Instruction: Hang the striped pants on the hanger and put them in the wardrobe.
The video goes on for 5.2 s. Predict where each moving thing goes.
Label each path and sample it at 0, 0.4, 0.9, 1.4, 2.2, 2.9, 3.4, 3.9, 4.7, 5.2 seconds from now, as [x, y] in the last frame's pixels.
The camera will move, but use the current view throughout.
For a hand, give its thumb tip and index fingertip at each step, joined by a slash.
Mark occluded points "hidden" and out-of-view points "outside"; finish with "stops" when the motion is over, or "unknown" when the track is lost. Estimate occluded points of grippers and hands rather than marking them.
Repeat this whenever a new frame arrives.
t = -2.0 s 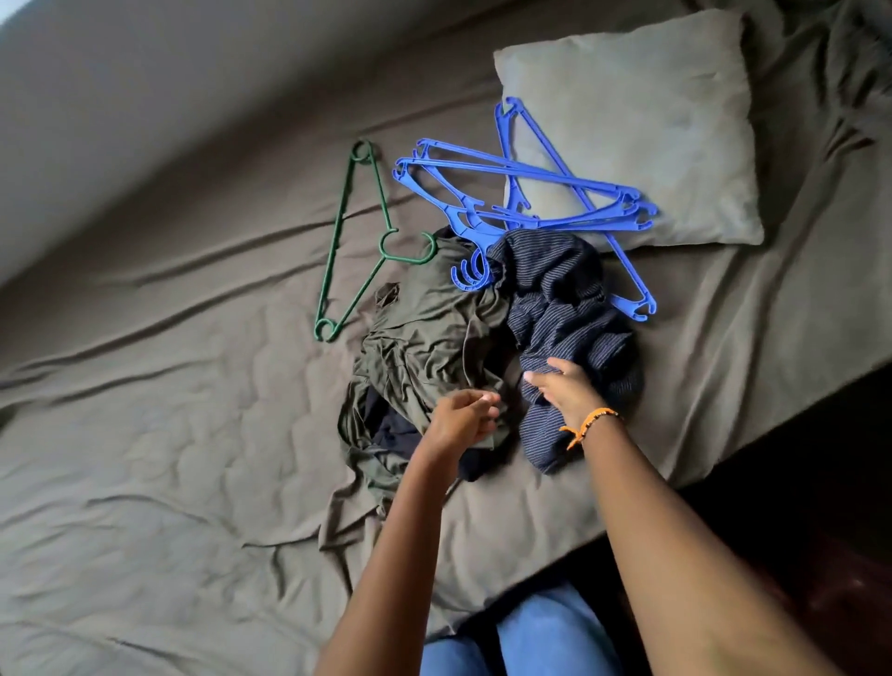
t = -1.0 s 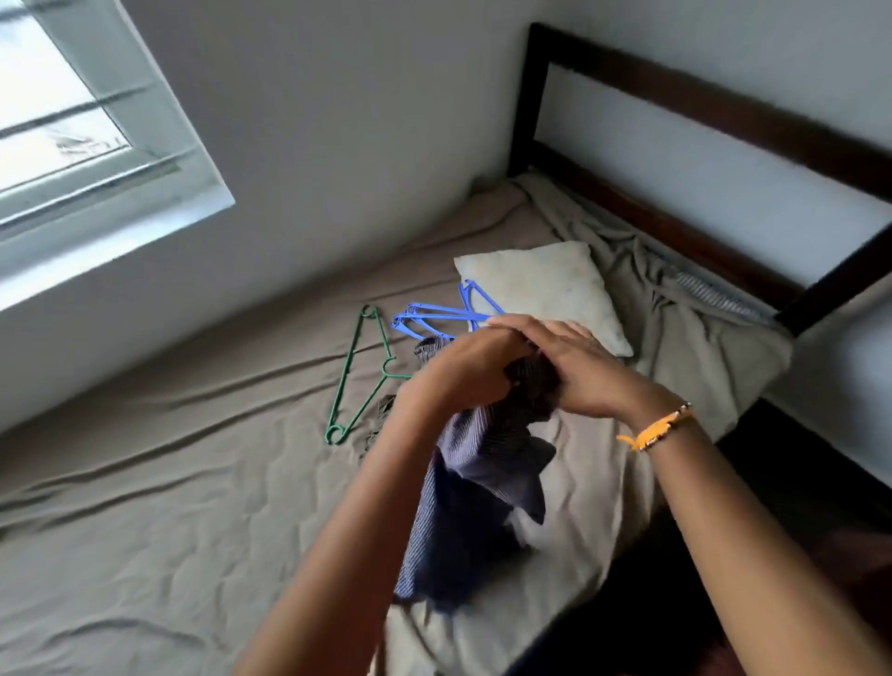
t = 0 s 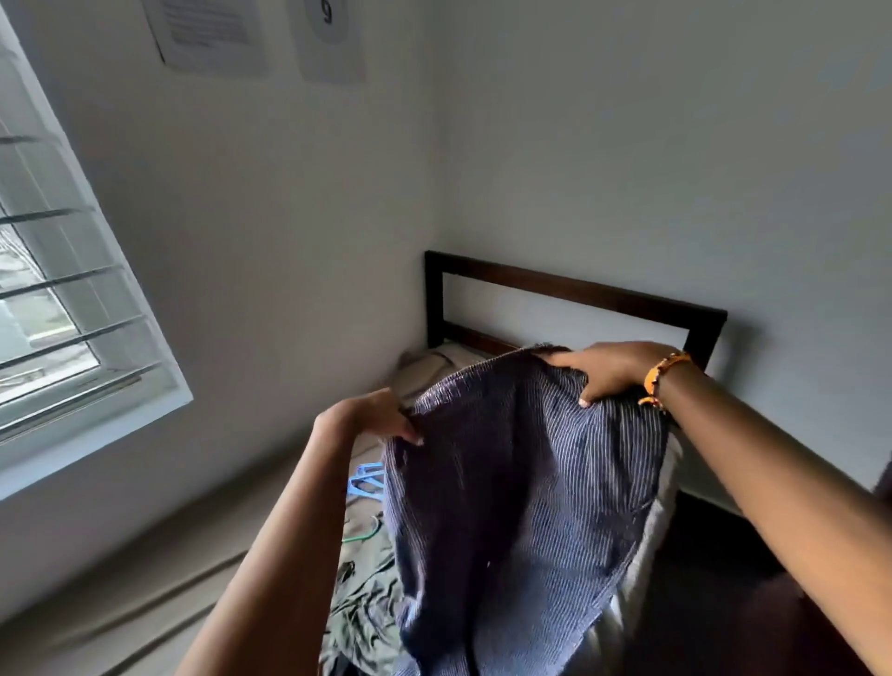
navy striped pants: [519, 509] [506, 492] [498, 508] [483, 424] [515, 289] [478, 391] [486, 408] [485, 448] [449, 436] [430, 473]
left hand: [420, 443]/[399, 435] [396, 373]/[374, 377] [424, 354]/[412, 349] [508, 299]/[503, 268] [433, 72]/[455, 126] [423, 317]/[427, 315] [417, 314]/[422, 300] [434, 375]/[435, 382] [391, 336]/[391, 350] [381, 503]/[375, 511]
right hand: [581, 405]/[535, 359] [600, 380]/[547, 379] [586, 449]/[520, 392] [502, 269]/[495, 266] [580, 153]/[555, 184] [526, 325]/[523, 302] [543, 298]/[539, 296] [536, 384]/[535, 383] [520, 341]/[519, 343] [492, 477]/[495, 481]

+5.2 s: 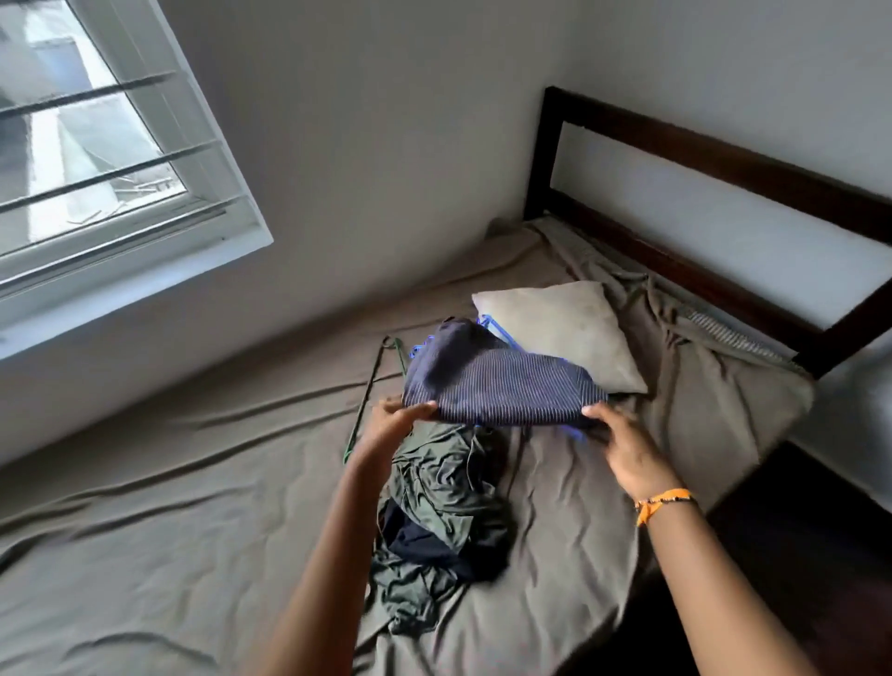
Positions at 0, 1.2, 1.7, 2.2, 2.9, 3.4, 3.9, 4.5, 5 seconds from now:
navy striped pants: [499, 382] [475, 470] [475, 466] [471, 451] [471, 467] [476, 467] [491, 496] [493, 454] [501, 446]
blue plastic hanger: hidden [500, 349] [539, 297] [460, 546] [469, 576] [476, 567] [476, 587] [487, 545] [503, 374]
left hand: [440, 408]/[432, 414] [481, 559]/[477, 556] [480, 540]/[487, 542] [402, 571]/[442, 579] [441, 603]/[443, 582] [444, 594]/[440, 597] [456, 503]/[455, 503] [461, 536]/[474, 527] [460, 539]/[477, 511]
right hand: [572, 410]/[574, 414] [545, 381]/[545, 377] [587, 318]/[588, 302] [532, 586]/[538, 579] [515, 599]/[514, 575] [532, 578]/[530, 576] [556, 509]/[555, 517] [532, 570]/[517, 560] [532, 416]/[535, 429]

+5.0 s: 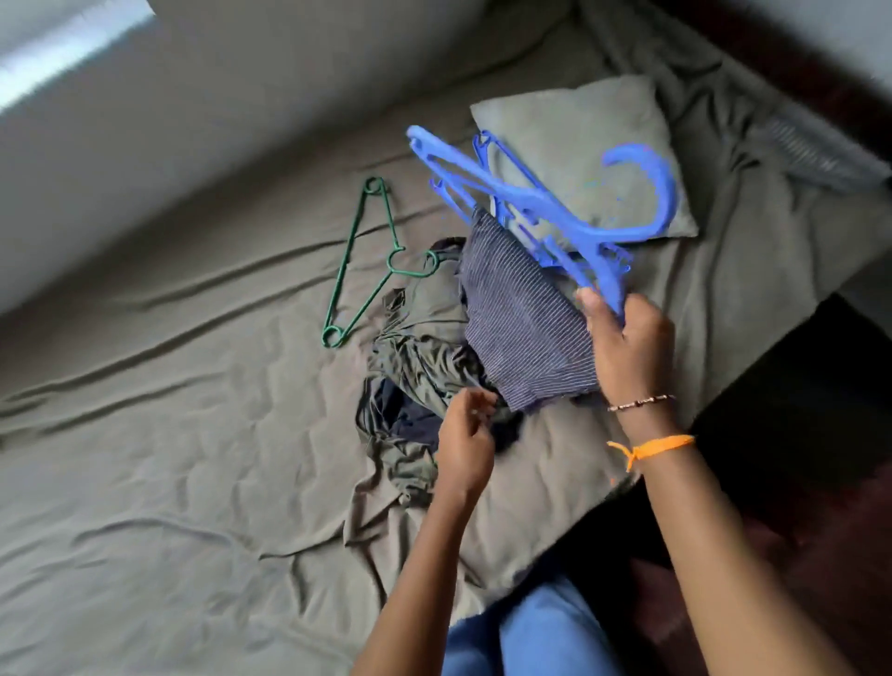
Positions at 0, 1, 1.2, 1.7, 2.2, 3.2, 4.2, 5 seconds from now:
navy striped pants: [527, 321] outside hidden hidden hidden hidden hidden hidden

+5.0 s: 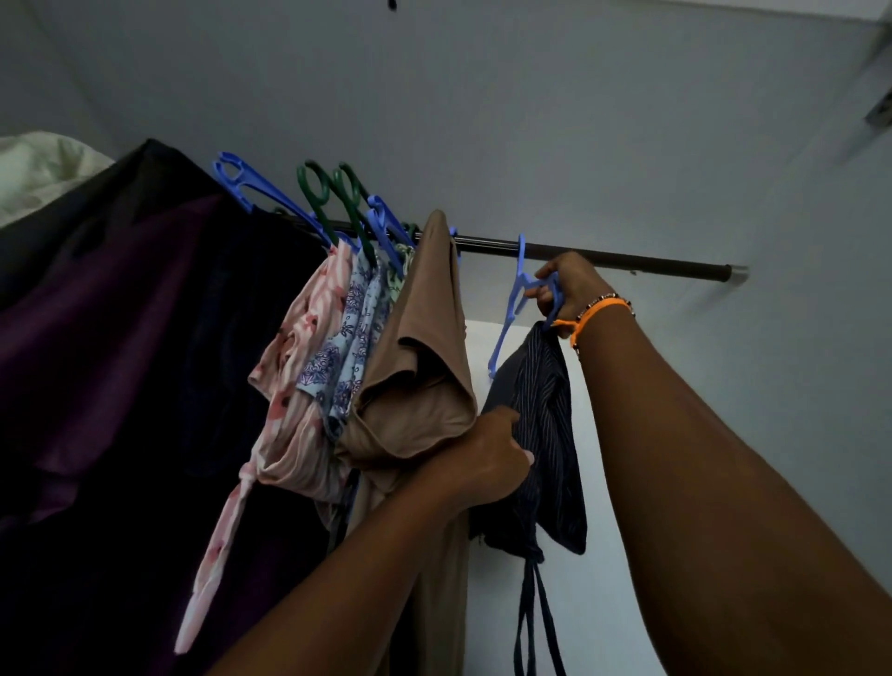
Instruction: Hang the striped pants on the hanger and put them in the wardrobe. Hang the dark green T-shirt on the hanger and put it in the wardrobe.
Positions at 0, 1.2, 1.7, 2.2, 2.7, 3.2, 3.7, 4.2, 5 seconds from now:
blue plastic hanger: [527, 295] outside hidden hidden hidden hidden hidden hidden hidden

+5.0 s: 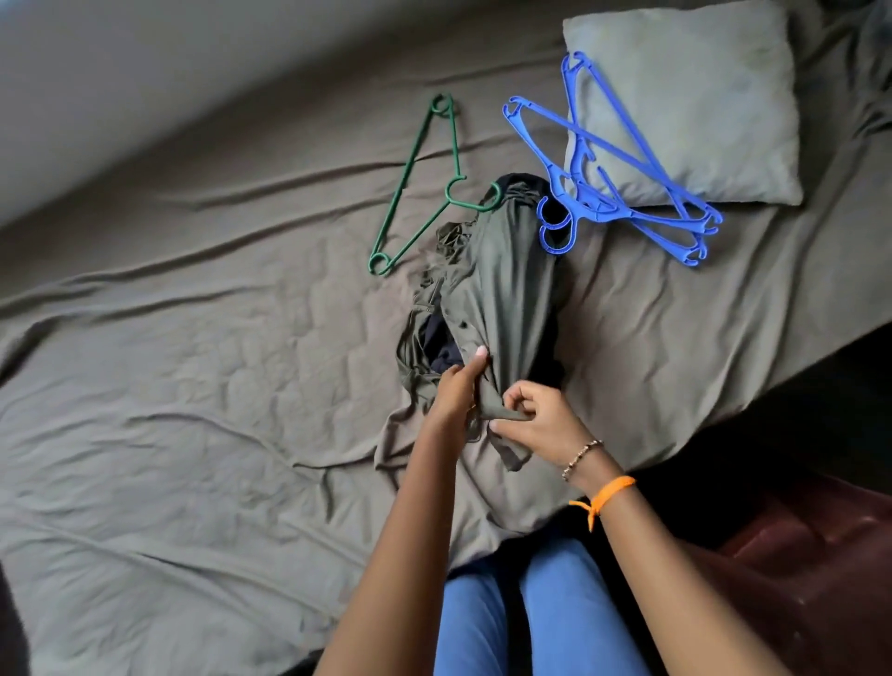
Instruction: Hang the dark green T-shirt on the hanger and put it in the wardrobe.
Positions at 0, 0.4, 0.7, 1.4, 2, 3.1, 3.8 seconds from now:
dark green printed T-shirt: [499, 314] [567, 296] [662, 309] [664, 259] [605, 355] [581, 322] [573, 296]
blue plastic hanger: [606, 178] [606, 178] [606, 178] [606, 178] [606, 178] [625, 192] outside
left hand: [491, 354]/[500, 362] [634, 376]/[674, 310] [625, 302]/[693, 258] outside [469, 212]/[498, 205] [544, 203]/[543, 209] [654, 90]/[681, 96]
right hand: [486, 425]/[505, 413] [614, 293]/[613, 306] [768, 156]/[749, 144] unknown

